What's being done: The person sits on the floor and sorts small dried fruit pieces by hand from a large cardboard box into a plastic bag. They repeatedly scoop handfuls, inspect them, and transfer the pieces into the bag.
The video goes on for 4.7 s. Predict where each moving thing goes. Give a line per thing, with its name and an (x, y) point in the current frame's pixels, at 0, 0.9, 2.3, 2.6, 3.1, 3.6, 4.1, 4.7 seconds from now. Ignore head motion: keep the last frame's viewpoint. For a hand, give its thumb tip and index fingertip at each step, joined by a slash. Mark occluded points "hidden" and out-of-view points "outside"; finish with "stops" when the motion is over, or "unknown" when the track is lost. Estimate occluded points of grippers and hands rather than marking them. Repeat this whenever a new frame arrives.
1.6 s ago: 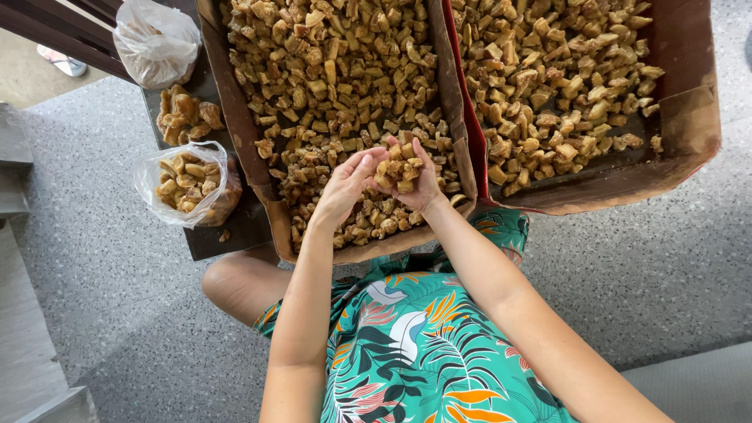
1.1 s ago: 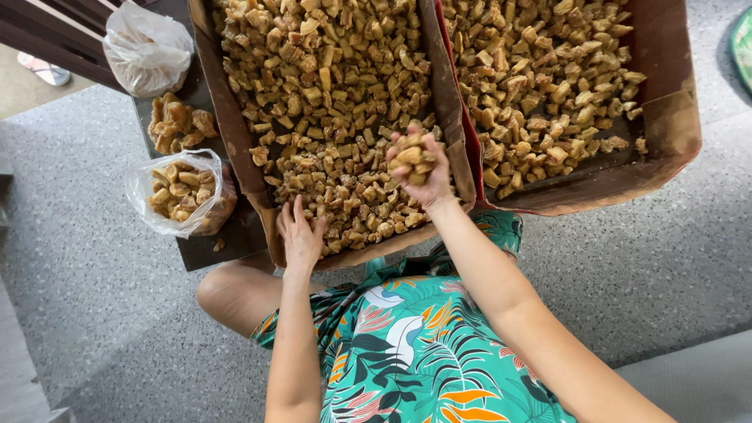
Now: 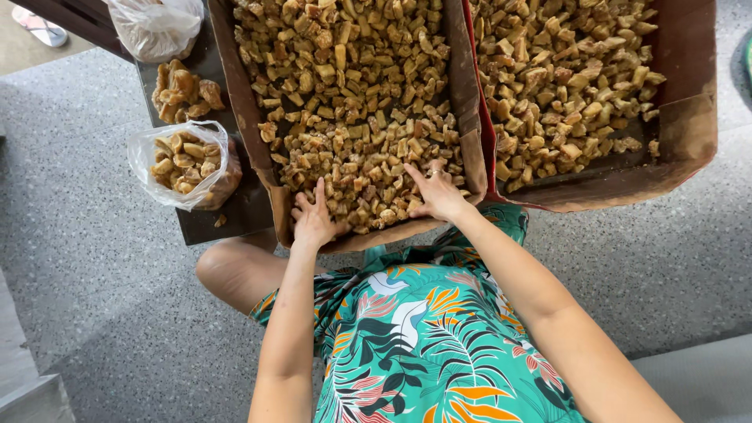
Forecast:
handful of dried fruit pieces: hidden hidden (393, 151) (396, 152) (383, 160) (386, 163) (382, 170) (385, 175)
left hand: (348, 227)/(319, 178) (316, 169)/(291, 144) (368, 151)/(362, 130) (367, 146)/(367, 129) (378, 164)/(368, 141) (361, 157)/(355, 148) (361, 149)/(367, 155) (374, 161)/(372, 158)
right hand: (407, 215)/(405, 162) (433, 185)/(420, 144) (425, 125)/(392, 127) (429, 129)/(395, 125) (404, 143)/(382, 141) (396, 148)/(387, 142) (395, 150)/(379, 150) (382, 160)/(377, 159)

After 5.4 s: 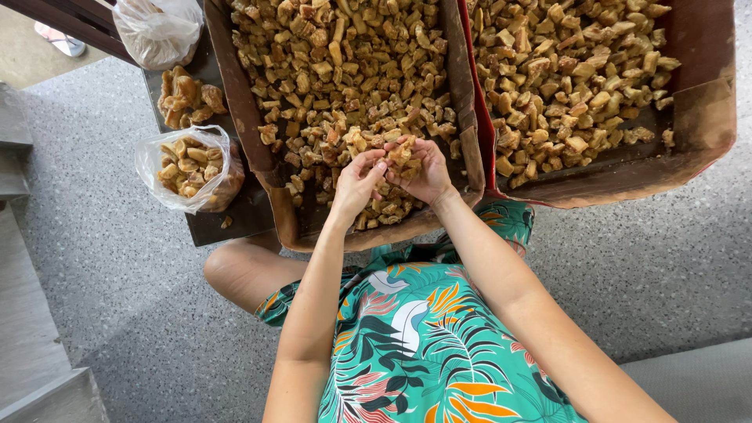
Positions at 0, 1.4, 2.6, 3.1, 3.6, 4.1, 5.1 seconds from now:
left hand: (383, 164)/(384, 152) (394, 152)/(391, 120) (368, 158)/(365, 130) (354, 174)/(349, 158) (366, 151)/(366, 123) (361, 151)/(353, 127) (392, 154)/(401, 117)
right hand: (418, 140)/(400, 141) (423, 132)/(389, 141) (428, 129)/(399, 127) (440, 125)/(409, 122) (441, 127)/(403, 128) (446, 128)/(408, 127) (422, 136)/(395, 133)

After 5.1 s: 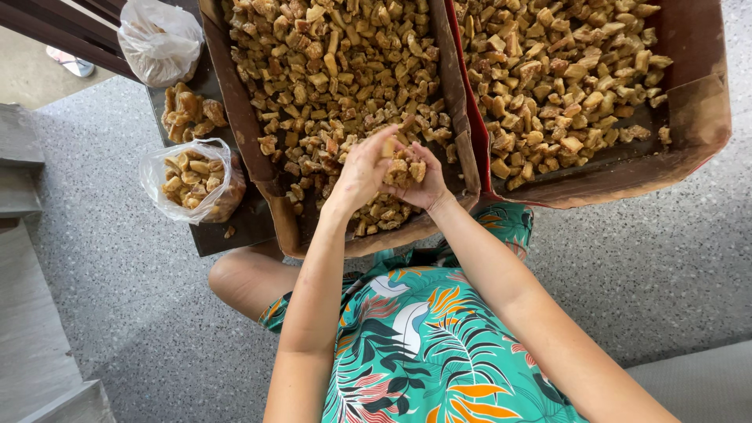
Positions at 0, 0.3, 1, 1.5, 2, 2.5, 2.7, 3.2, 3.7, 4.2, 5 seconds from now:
handful of dried fruit pieces: (402, 168) (399, 167) (408, 166) (564, 59) hidden hidden hidden hidden hidden hidden hidden
left hand: (387, 162)/(394, 125) (376, 149)/(379, 118) (370, 188)/(345, 154) (393, 205)/(370, 163) (361, 196)/(353, 175) (379, 183)/(373, 142) (376, 165)/(369, 140) (380, 171)/(380, 150) (378, 174)/(375, 162) (379, 185)/(380, 172) (348, 147)/(371, 141)
right hand: (416, 143)/(390, 141) (415, 145)/(390, 140) (422, 142)/(403, 141) (625, 22)/(606, 25) (449, 112)/(436, 121) (414, 140)/(383, 145) (417, 138)/(381, 144) (413, 140)/(376, 144) (396, 151)/(373, 153) (392, 182)/(370, 155) (418, 139)/(387, 148)

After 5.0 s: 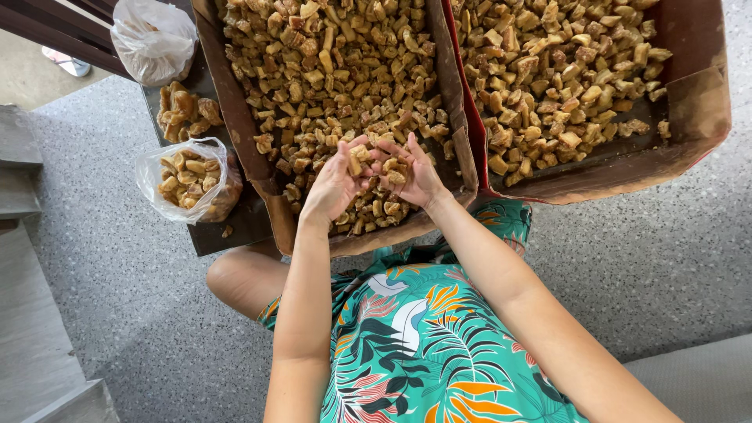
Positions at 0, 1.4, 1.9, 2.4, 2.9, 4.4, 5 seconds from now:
handful of dried fruit pieces: (388, 170) (394, 174) (421, 157) (391, 149) (407, 165) (398, 169) (405, 163)
left hand: (343, 144)/(367, 138) (352, 162)/(357, 153) (378, 146)/(381, 125) (372, 151)/(379, 141) (392, 175)/(410, 143) (382, 162)/(387, 147) (354, 179)/(350, 155)
right hand: (415, 135)/(384, 144) (394, 152)/(378, 151) (435, 134)/(422, 133) (429, 124)/(402, 118) (423, 132)/(390, 132) (416, 135)/(382, 137) (424, 130)/(396, 131)

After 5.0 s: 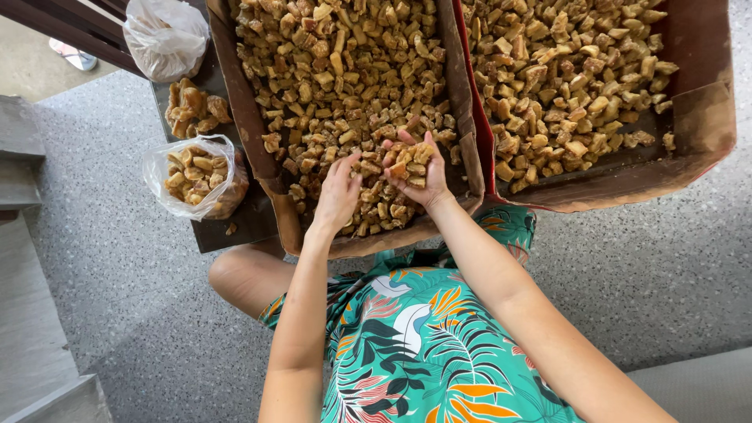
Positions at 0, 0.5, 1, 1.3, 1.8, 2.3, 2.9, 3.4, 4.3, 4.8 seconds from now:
handful of dried fruit pieces: (410, 163) (572, 112) hidden hidden hidden hidden hidden hidden hidden hidden
handful of dried fruit pieces: hidden hidden hidden hidden (380, 165) (406, 160) (417, 153) (396, 166) (390, 171) (400, 164)
left hand: (359, 178)/(356, 154) (401, 222)/(376, 177) (370, 206)/(371, 192) (354, 193)/(352, 182) (356, 154)/(368, 141) (365, 166)/(366, 154) (364, 208)/(368, 180) (362, 170)/(361, 154) (370, 174)/(382, 163) (373, 178)/(383, 142)
right hand: (430, 131)/(403, 131) (616, 76)/(585, 78) (421, 164)/(408, 146) (392, 174)/(384, 161) (403, 143)/(382, 142) (417, 135)/(401, 140) (431, 129)/(418, 131) (417, 134)/(389, 139) (415, 137)/(384, 142) (423, 131)/(394, 138)

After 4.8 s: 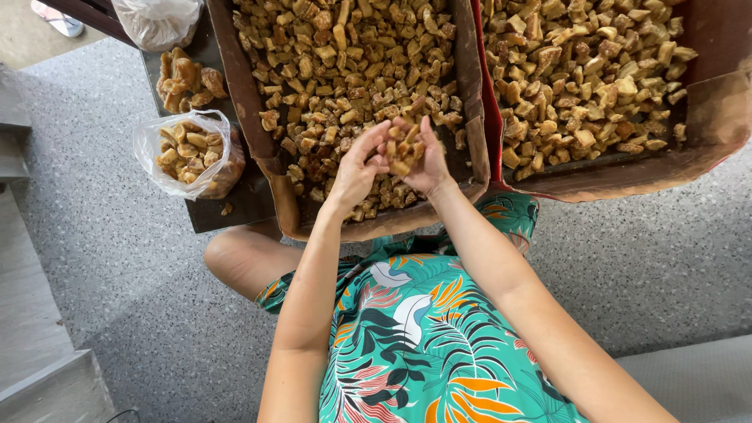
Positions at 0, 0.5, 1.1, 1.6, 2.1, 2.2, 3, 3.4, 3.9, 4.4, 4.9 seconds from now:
handful of dried fruit pieces: (404, 149) (429, 132) (428, 132) (407, 152) (407, 156) (403, 152) (410, 148) (541, 94) hidden hidden hidden
left hand: (377, 163)/(389, 125) (409, 195)/(422, 185) (391, 200)/(394, 182) (398, 146)/(400, 125) (392, 135)/(400, 127) (384, 137)/(391, 119) (359, 163)/(363, 139) (386, 178)/(391, 168) (396, 175)/(400, 165) (321, 173)/(314, 160) (167, 165)/(144, 150)
right hand: (430, 115)/(399, 122) (460, 110)/(434, 104) (455, 108)/(429, 102) (426, 117)/(394, 117) (424, 118)/(388, 126) (426, 118)/(391, 122) (435, 115)/(410, 112) (582, 71)/(562, 61) (571, 89)/(590, 70) (392, 145)/(397, 117) (405, 149)/(397, 135)

